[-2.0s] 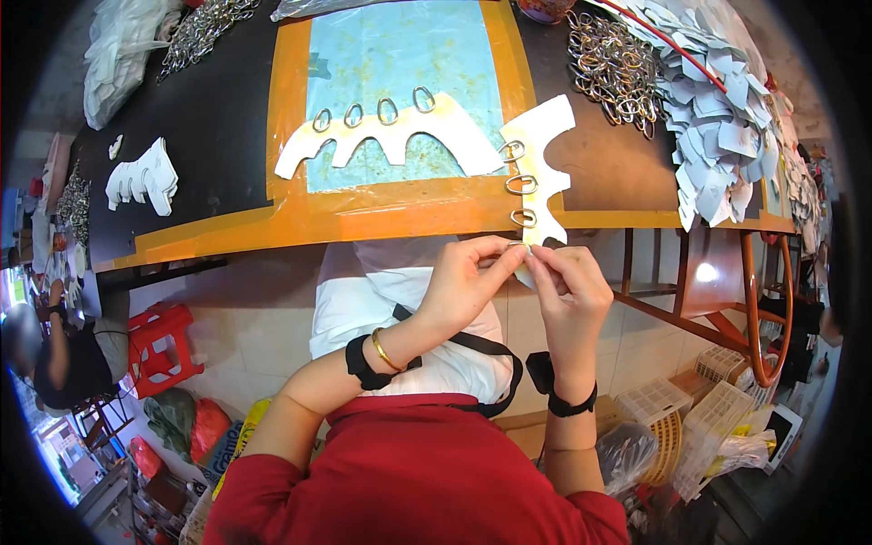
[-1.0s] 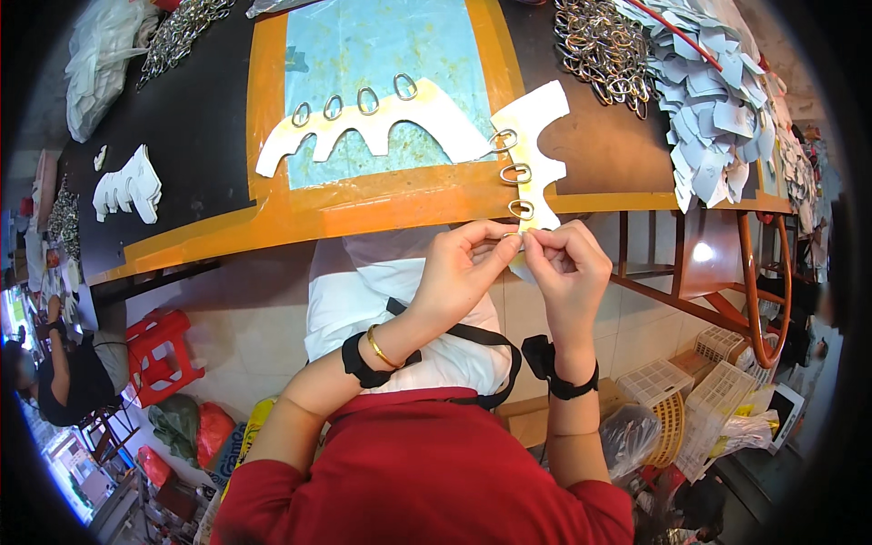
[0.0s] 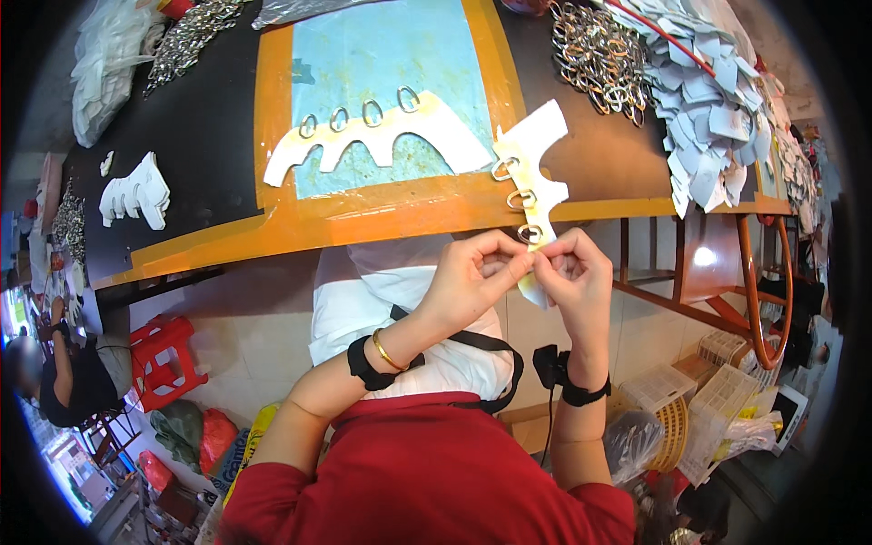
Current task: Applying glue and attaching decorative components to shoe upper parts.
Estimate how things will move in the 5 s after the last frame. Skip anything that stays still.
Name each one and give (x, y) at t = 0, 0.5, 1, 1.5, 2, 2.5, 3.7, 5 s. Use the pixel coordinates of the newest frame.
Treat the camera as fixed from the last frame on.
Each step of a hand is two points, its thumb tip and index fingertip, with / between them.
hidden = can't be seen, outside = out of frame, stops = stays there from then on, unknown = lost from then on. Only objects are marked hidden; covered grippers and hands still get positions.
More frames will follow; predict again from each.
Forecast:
white scalloped shoe upper piece with metal rings: (538, 198) (561, 221) outside outside outside outside outside outside
left hand: (525, 261)/(527, 256) (545, 283)/(544, 277) outside outside outside outside outside outside
right hand: (535, 258)/(551, 260) (555, 276)/(581, 273) (586, 99)/(606, 46) outside outside outside outside outside

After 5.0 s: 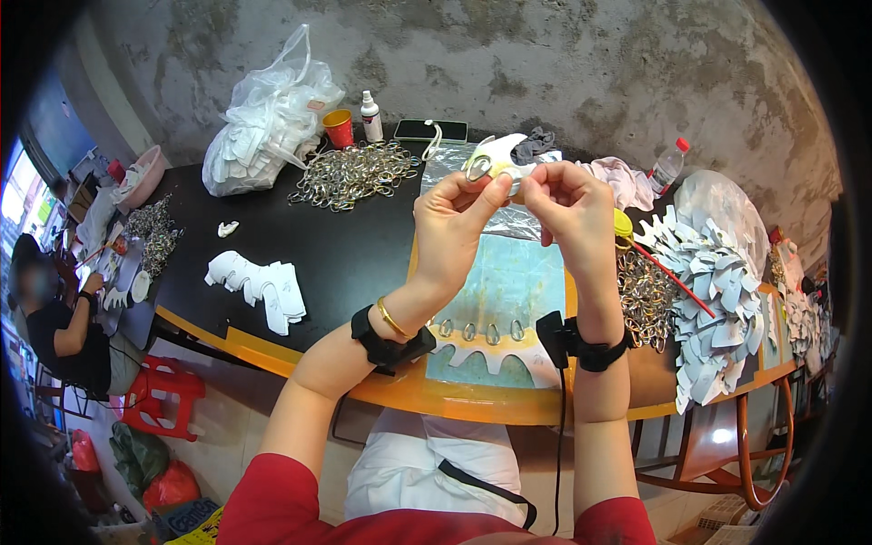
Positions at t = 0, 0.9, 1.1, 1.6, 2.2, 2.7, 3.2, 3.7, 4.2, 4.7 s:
white scalloped shoe upper piece with metal rings: (500, 161) (496, 153) (487, 152) (505, 160) (493, 153) (478, 148) (486, 150) stops
left hand: (500, 182)/(500, 181) (498, 179)/(498, 178) (485, 175)/(482, 177) (499, 178)/(498, 179) (497, 182)/(488, 184) (484, 173)/(476, 175) (491, 179)/(482, 176) (482, 167)/(477, 171) (488, 174)/(480, 171) (485, 174)/(479, 163)
right hand: (529, 177)/(530, 185) (527, 182)/(526, 187) (519, 183)/(519, 194) (528, 183)/(528, 192) (511, 185)/(509, 193) (520, 180)/(516, 182) (509, 185)/(504, 190) (511, 183)/(507, 191) (508, 177)/(506, 191) (500, 180)/(498, 180)

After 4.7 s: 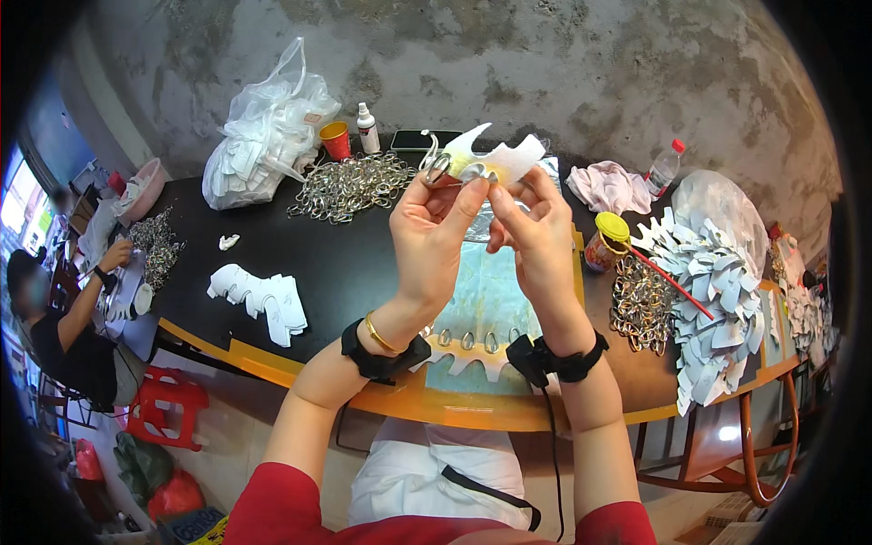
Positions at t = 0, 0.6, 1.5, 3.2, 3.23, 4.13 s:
white scalloped shoe upper piece with metal rings: (480, 159) (518, 169) (488, 166) (507, 179) (508, 180) (502, 169)
left hand: (478, 187)/(472, 175) (479, 186)/(498, 185) (479, 180)/(488, 170) (490, 187)/(499, 178) (493, 188)/(500, 178) (502, 203)/(503, 183)
right hand: (493, 192)/(491, 192) (514, 193)/(499, 194) (508, 198)/(516, 187) (557, 173)/(560, 152) (568, 171)/(570, 154) (518, 201)/(527, 191)

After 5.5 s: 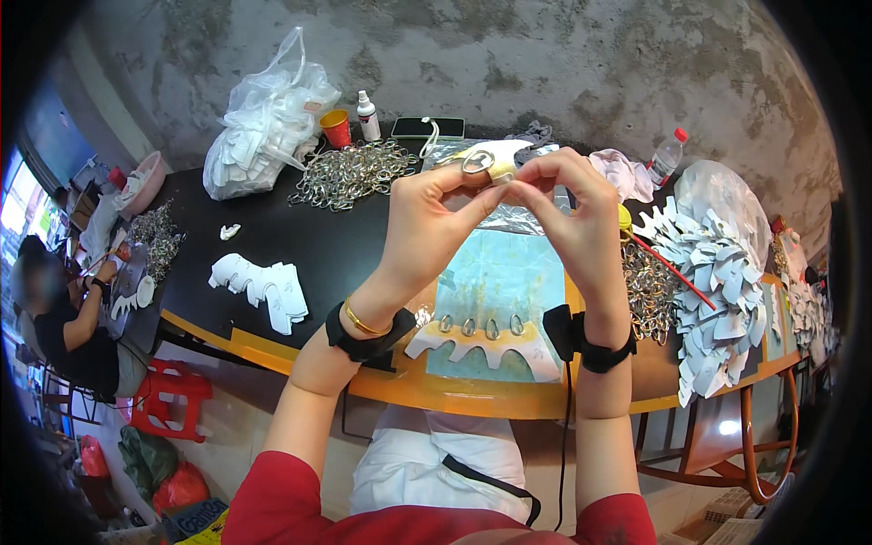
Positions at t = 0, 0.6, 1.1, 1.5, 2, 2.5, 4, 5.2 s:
white scalloped shoe upper piece with metal rings: (500, 157) (500, 154) (513, 162) (508, 162) (493, 154) (496, 152) (511, 171) (513, 178)
right hand: (518, 189)/(528, 177) (514, 188)/(532, 175) (521, 187)/(533, 181) (517, 187)/(528, 183) (513, 189)/(524, 176) (510, 186)/(518, 178) (526, 186)/(546, 160) (526, 161)/(532, 148)

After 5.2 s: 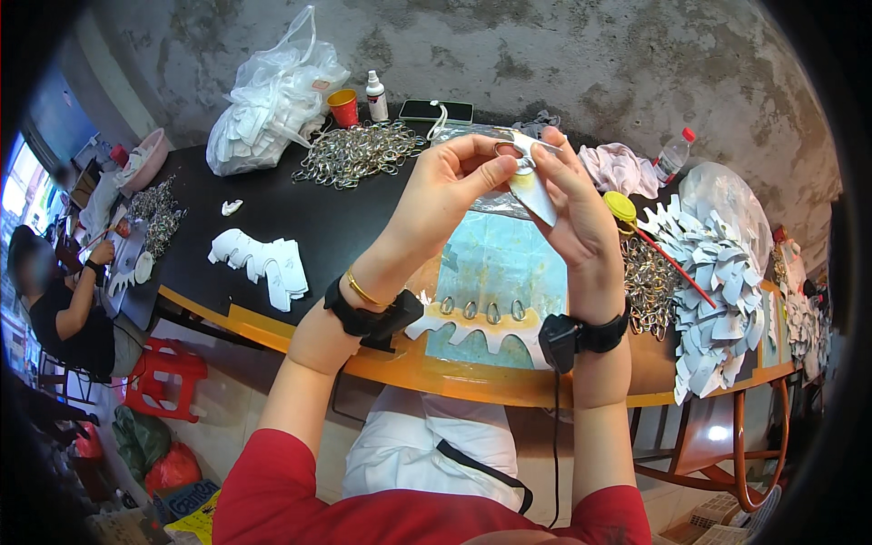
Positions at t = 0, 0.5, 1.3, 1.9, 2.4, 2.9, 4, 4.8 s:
white scalloped shoe upper piece with metal rings: (526, 161) (525, 158) (522, 167) (505, 143) (513, 134) (514, 136) (504, 136) (506, 133)
left hand: (513, 162)/(515, 157) (510, 172)/(511, 149) (508, 169)/(506, 140) (496, 150)/(495, 125) (505, 157)/(498, 135) (501, 152)/(499, 143) (490, 143)/(483, 130) (495, 141)/(491, 133)
right hand: (540, 145)/(546, 133) (524, 152)/(544, 113) (542, 154)/(554, 104) (529, 157)/(540, 152) (526, 157)/(537, 148) (520, 161)/(531, 151) (524, 162)/(536, 150) (528, 163)/(531, 143)

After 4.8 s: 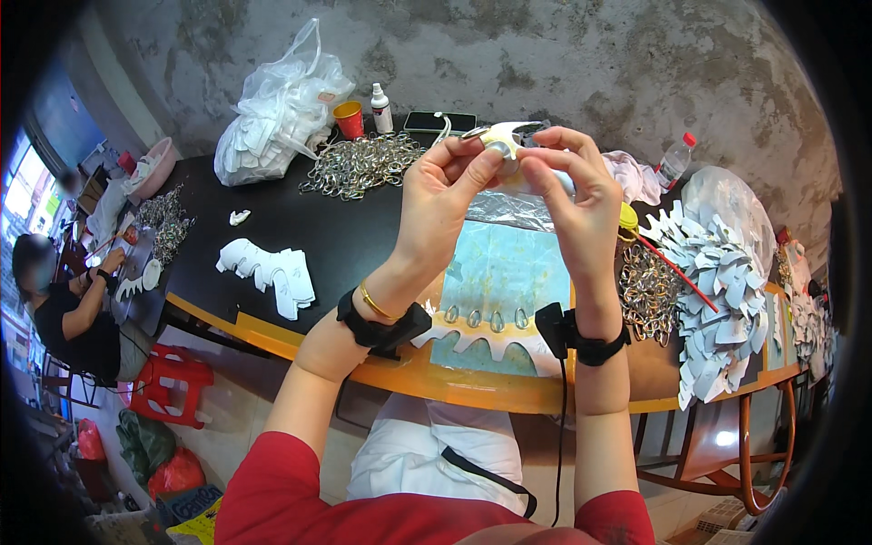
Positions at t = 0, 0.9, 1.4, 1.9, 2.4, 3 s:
white scalloped shoe upper piece with metal rings: (504, 144) (514, 151) (486, 150) (510, 142) (528, 146) (531, 153)
left hand: (493, 153)/(490, 145) (513, 174)/(505, 162) (487, 165)/(480, 148) (507, 171)/(503, 151) (516, 175)/(516, 155) (528, 175)/(531, 153)
right hand: (526, 173)/(528, 153) (526, 175)/(533, 172) (495, 181)/(522, 162) (528, 167)/(532, 151) (532, 168)/(554, 146) (555, 162)/(559, 140)

